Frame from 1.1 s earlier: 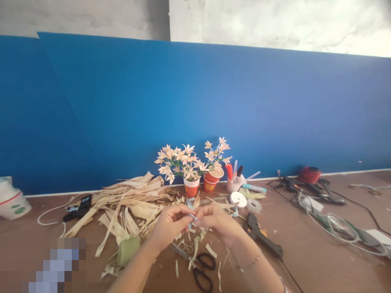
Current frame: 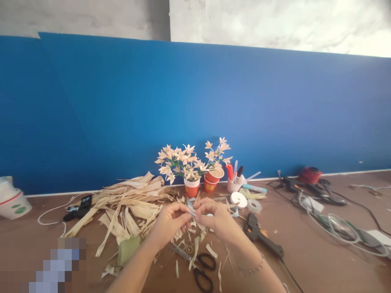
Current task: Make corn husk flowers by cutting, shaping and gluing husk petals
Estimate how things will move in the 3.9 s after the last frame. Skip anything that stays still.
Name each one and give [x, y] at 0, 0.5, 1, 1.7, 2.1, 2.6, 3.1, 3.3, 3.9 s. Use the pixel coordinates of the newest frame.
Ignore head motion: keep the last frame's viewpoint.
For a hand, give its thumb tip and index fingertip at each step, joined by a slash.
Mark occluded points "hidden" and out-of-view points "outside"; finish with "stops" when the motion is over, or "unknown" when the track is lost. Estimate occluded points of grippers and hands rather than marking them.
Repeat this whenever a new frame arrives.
left hand: [195, 214]/[193, 216] [193, 213]/[191, 218] [191, 210]/[191, 215] [191, 211]/[189, 218] [191, 211]/[191, 213] [195, 222]/[192, 225] [196, 219]/[193, 217] [193, 215]/[191, 216] [193, 216]/[190, 221]
right hand: [196, 218]/[196, 221] [196, 223]/[191, 219] [200, 214]/[195, 216] [197, 216]/[196, 219] [199, 213]/[196, 217] [200, 228]/[199, 235] [200, 219]/[197, 222] [198, 217]/[194, 223] [195, 223]/[192, 232]

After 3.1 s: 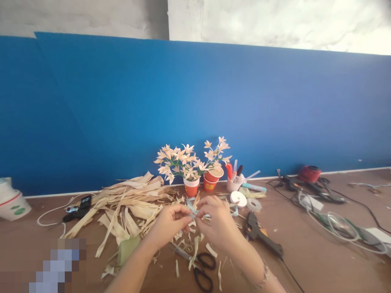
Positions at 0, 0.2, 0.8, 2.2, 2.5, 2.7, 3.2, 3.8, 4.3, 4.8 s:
thin-stemmed husk flower: [190, 225] [189, 224] [189, 226] [187, 223] [186, 222] [186, 224] [187, 222] [187, 224] [187, 223] [186, 217]
left hand: [195, 219]/[192, 217] [192, 215]/[190, 216] [192, 216]/[189, 220] [190, 214]/[187, 211] [189, 213]/[186, 211] [189, 217]/[185, 217] [190, 217]/[188, 215] [189, 220]/[186, 220] [188, 218]/[188, 217] [190, 209]/[179, 209]
right hand: [199, 218]/[197, 222] [197, 217]/[193, 223] [194, 222]/[192, 232] [195, 213]/[190, 217] [193, 213]/[188, 219] [190, 220]/[189, 226] [194, 215]/[191, 220] [188, 222]/[185, 231] [193, 219]/[190, 223] [192, 215]/[192, 221]

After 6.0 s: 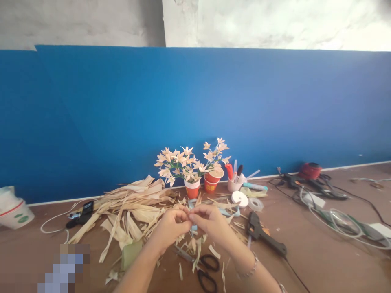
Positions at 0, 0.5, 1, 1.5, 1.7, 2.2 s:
light blue ribbon: [193, 224] [195, 216] [193, 215] [193, 214] [193, 213] [199, 222]
left hand: [193, 222]/[190, 230] [197, 219]/[196, 219] [192, 213]/[193, 215] [189, 213]/[192, 214] [189, 212]/[192, 213] [194, 214]/[194, 216]
right hand: [188, 216]/[188, 220] [193, 205]/[196, 211] [192, 209]/[194, 213] [193, 207]/[195, 213] [193, 211]/[194, 215] [272, 239]/[263, 231]

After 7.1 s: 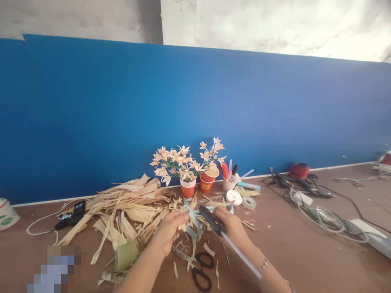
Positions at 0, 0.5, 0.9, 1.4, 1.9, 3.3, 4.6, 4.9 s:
light blue ribbon: [195, 221] [196, 221] [197, 222] [198, 222] [191, 218] [191, 212] [195, 216] [195, 215]
black hot glue gun: [213, 221] [230, 212] [252, 212] [252, 234] stops
left hand: [190, 216]/[188, 218] [193, 218]/[191, 221] [191, 216]/[190, 218] [194, 219]/[193, 222] [187, 215]/[190, 217] [186, 218]/[187, 224] [188, 216]/[187, 209] [184, 214]/[185, 212]
right hand: [217, 227]/[215, 227] [218, 216]/[219, 220] [251, 220]/[250, 217] [220, 222]/[213, 215] [191, 213]/[191, 217] [189, 214]/[190, 222] [202, 226]/[208, 239] [207, 279]/[191, 252]

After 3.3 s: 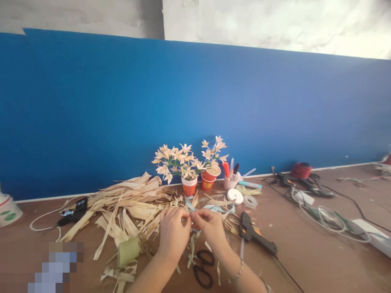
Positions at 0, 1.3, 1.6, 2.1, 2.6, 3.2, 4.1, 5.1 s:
black-handled scissors: [196, 263] [196, 263] [195, 263] [214, 258] [209, 223] [208, 224] [199, 223] [196, 225]
thin-stemmed husk flower: [191, 216] [188, 215] [186, 214] [181, 212] [184, 212] [185, 215] [190, 216] [191, 220]
left hand: [187, 216]/[189, 222] [190, 214]/[189, 207] [186, 212]/[186, 210] [181, 206]/[179, 207] [184, 207]/[181, 202] [183, 208]/[180, 205] [181, 204]/[180, 204] [186, 206]/[185, 207]
right hand: [190, 212]/[192, 220] [204, 224]/[209, 237] [208, 275]/[192, 249] [231, 272]/[217, 264] [212, 237]/[210, 231] [210, 236]/[207, 233] [194, 231]/[192, 223] [192, 232]/[189, 220]

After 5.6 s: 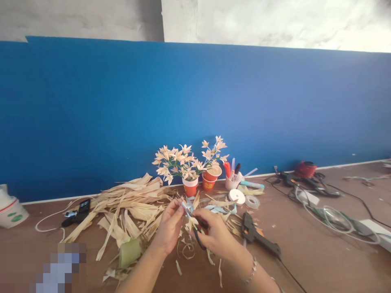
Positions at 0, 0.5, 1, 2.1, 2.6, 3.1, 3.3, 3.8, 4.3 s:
light blue ribbon: [190, 210] [190, 210] [192, 212] [206, 213] stops
black-handled scissors: [196, 226] [198, 224] [199, 225] hidden [202, 258] [201, 261] [199, 261] [196, 266] [197, 270]
thin-stemmed husk flower: [191, 221] [191, 223] [192, 225] [180, 214] [189, 212] [183, 213] [176, 210] [178, 213] [189, 230]
left hand: [186, 206]/[184, 207] [186, 207]/[185, 206] [187, 210]/[188, 209] [181, 204]/[176, 207] [184, 204]/[184, 203] [182, 204]/[181, 207] [175, 199]/[173, 202] [177, 200]/[178, 204] [191, 214]/[188, 219]

